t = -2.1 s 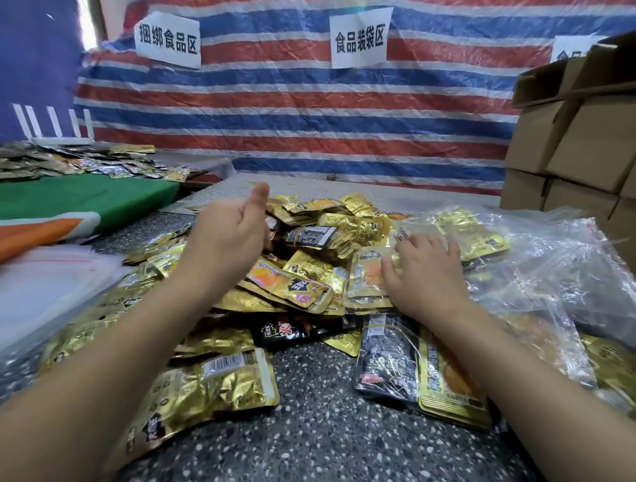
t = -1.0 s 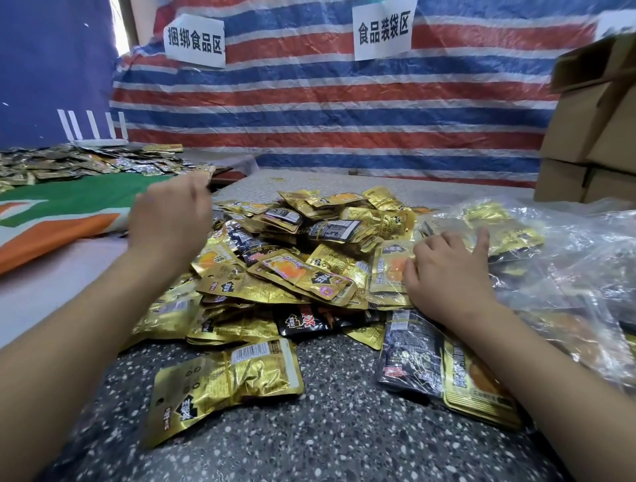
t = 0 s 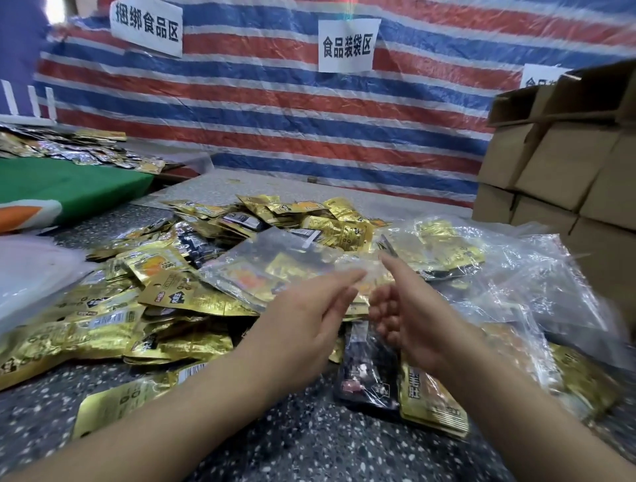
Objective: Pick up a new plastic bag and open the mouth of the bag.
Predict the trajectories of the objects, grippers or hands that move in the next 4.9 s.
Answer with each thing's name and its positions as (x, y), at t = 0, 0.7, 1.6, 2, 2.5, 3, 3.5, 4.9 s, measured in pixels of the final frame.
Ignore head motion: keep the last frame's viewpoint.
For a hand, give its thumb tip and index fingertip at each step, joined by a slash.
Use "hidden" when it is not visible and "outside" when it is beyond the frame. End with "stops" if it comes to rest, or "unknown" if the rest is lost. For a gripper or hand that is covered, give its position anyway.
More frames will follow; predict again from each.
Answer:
clear plastic zip bag: (283, 268) (310, 280) (436, 291) (431, 286) (418, 282) (377, 275) (375, 277) (380, 331)
left hand: (355, 288)/(367, 263) (373, 328)/(394, 305) (368, 316)/(342, 321) (380, 342)/(336, 335) (361, 329)/(356, 336) (312, 267)/(315, 296) (315, 277)/(344, 238) (325, 251)/(296, 301)
right hand: (376, 259)/(366, 303) (381, 296)/(383, 315) (354, 295)/(353, 309) (348, 309)/(344, 323) (346, 315)/(345, 329) (407, 278)/(423, 301) (411, 283)/(432, 306) (430, 282)/(405, 289)

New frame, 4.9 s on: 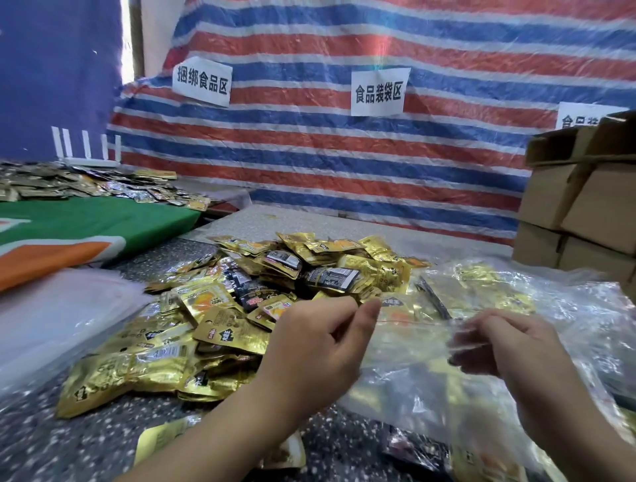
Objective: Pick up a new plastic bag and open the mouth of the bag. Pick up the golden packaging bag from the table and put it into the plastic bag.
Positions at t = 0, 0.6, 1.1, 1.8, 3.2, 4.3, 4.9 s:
clear plastic zip bag: (437, 388) (396, 381) (380, 347) (373, 348) (378, 365) (372, 357) (363, 356)
gold snack packet bundle: (333, 246) (333, 246) (333, 246) (339, 218) (382, 279) (387, 314) (387, 340)
left hand: (373, 298)/(343, 346) (349, 284)/(320, 335) (344, 292)/(318, 335) (334, 294)/(314, 333) (327, 269)/(305, 311) (320, 256)/(327, 281) (339, 271)/(341, 315)
right hand: (476, 330)/(450, 337) (395, 251)/(392, 266) (351, 254)/(324, 230) (340, 217)/(330, 213) (376, 264)/(358, 243) (379, 297)/(361, 286) (363, 318)/(355, 316)

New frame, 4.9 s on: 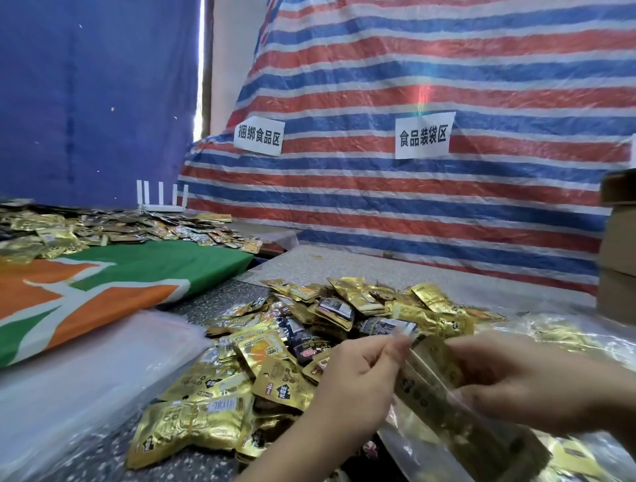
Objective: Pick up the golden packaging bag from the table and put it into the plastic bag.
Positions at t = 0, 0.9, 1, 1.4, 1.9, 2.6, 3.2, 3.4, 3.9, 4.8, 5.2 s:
clear plastic zip bag: (442, 437) (449, 430) (449, 422) (449, 398) (469, 386) (476, 373) (461, 378) (465, 379) (456, 388) (443, 381) (444, 381)
gold snack packet bundle: (467, 417) (448, 433) (459, 428) (460, 434) hidden hidden hidden hidden hidden hidden hidden
left hand: (411, 334)/(412, 382) (397, 318)/(421, 350) (409, 318)/(433, 351) (421, 346)/(430, 375) (428, 336)/(449, 372) (412, 330)/(424, 348) (405, 320)/(415, 336) (400, 320)/(413, 338) (380, 310)/(406, 324) (387, 319)/(391, 343) (380, 317)/(394, 334)
right hand: (438, 388)/(429, 386) (438, 388)/(449, 405) (442, 378)/(450, 395) (439, 341)/(444, 361) (459, 313)/(468, 331) (474, 309)/(483, 327) (471, 315)/(459, 323) (475, 307)/(467, 331) (460, 317)/(481, 336) (468, 311)/(509, 337) (467, 311)/(503, 332)

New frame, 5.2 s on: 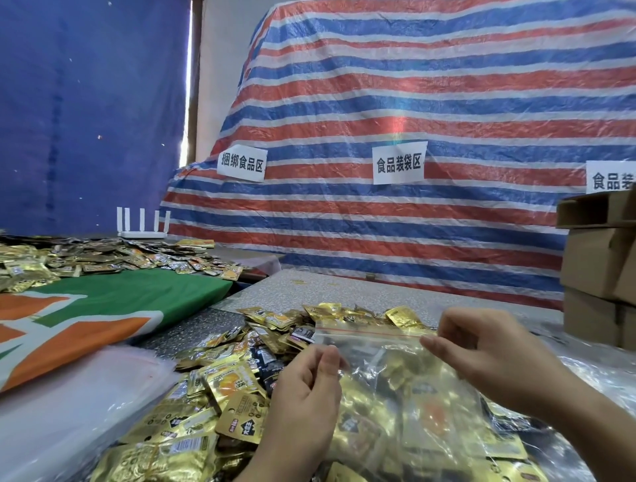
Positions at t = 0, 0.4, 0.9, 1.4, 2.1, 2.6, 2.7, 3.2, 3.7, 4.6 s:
clear plastic zip bag: (397, 412) (395, 408) (394, 408) (386, 400) (354, 397) (354, 397) (356, 396) (382, 405) (401, 420) (398, 425)
gold snack packet bundle with orange picture: hidden hidden hidden hidden (322, 313) (324, 311) (324, 312) (368, 299) (447, 267) (419, 314)
left hand: (335, 351)/(351, 367) (334, 349)/(353, 368) (331, 345)/(355, 365) (321, 345)/(345, 350) (314, 350)/(332, 370) (317, 349)/(336, 371) (318, 348)/(337, 371) (332, 347)/(346, 378) (356, 356)/(366, 372) (353, 354)/(368, 365)
right hand: (419, 340)/(452, 360) (418, 344)/(450, 361) (429, 338)/(439, 347) (346, 298)/(357, 311) (319, 323)/(328, 310) (329, 329)/(331, 315) (326, 327)/(332, 316) (365, 275)/(365, 291) (458, 255)/(433, 254) (428, 321)/(406, 296)

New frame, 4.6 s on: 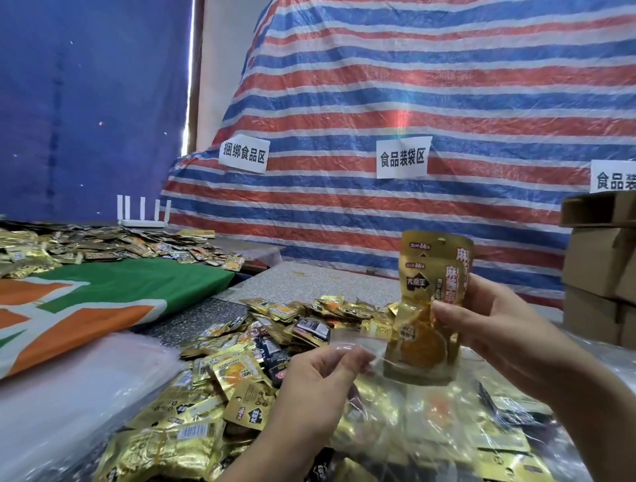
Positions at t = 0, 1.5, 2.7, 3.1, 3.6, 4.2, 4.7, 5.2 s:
clear plastic zip bag: (407, 417) (406, 422) (414, 446) (414, 427) (424, 408) (431, 402) (424, 409) (417, 429)
gold snack packet bundle with orange picture: (429, 308) (425, 388) (429, 442) (421, 443) (422, 469) (422, 461) (416, 460) (399, 467)
left hand: (363, 346)/(377, 357) (366, 349)/(382, 370) (378, 367)/(394, 382) (360, 342)/(381, 357) (391, 378)/(402, 406) (379, 361)/(399, 379) (370, 351)/(388, 355) (364, 345)/(378, 359)
right hand: (439, 316)/(416, 290) (404, 382)/(390, 374) (417, 431)/(442, 431) (388, 384)/(427, 420) (423, 340)/(431, 356) (423, 336)/(433, 346) (404, 333)/(393, 288) (362, 348)/(378, 351)

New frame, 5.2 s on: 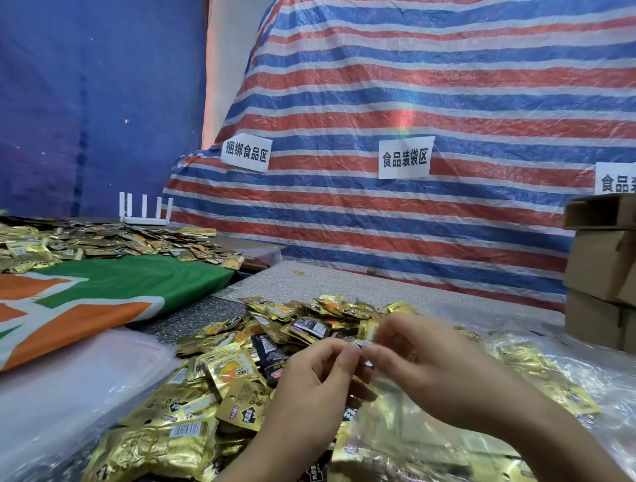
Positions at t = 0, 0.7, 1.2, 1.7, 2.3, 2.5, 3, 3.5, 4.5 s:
clear plastic zip bag: (412, 432) (416, 438) (413, 441) (408, 439) (400, 432) (403, 434) (401, 436) (407, 428) (400, 422)
gold snack packet bundle with orange picture: (393, 471) (390, 471) (388, 471) (392, 468) (389, 467) (387, 470) (385, 470) (391, 467) (379, 461)
left hand: (360, 345)/(374, 360) (376, 373)/(379, 383) (370, 370)/(375, 385) (365, 364)/(370, 380) (355, 347)/(360, 367) (361, 350)/(367, 371) (366, 360)/(378, 366) (362, 354)/(375, 357) (350, 351)/(362, 355)
right hand: (358, 348)/(374, 352) (370, 368)/(386, 384) (369, 371)/(379, 386) (363, 366)/(380, 384) (377, 362)/(395, 376) (385, 366)/(402, 382) (391, 371)/(409, 388) (461, 414)/(484, 429) (456, 404)/(480, 417)

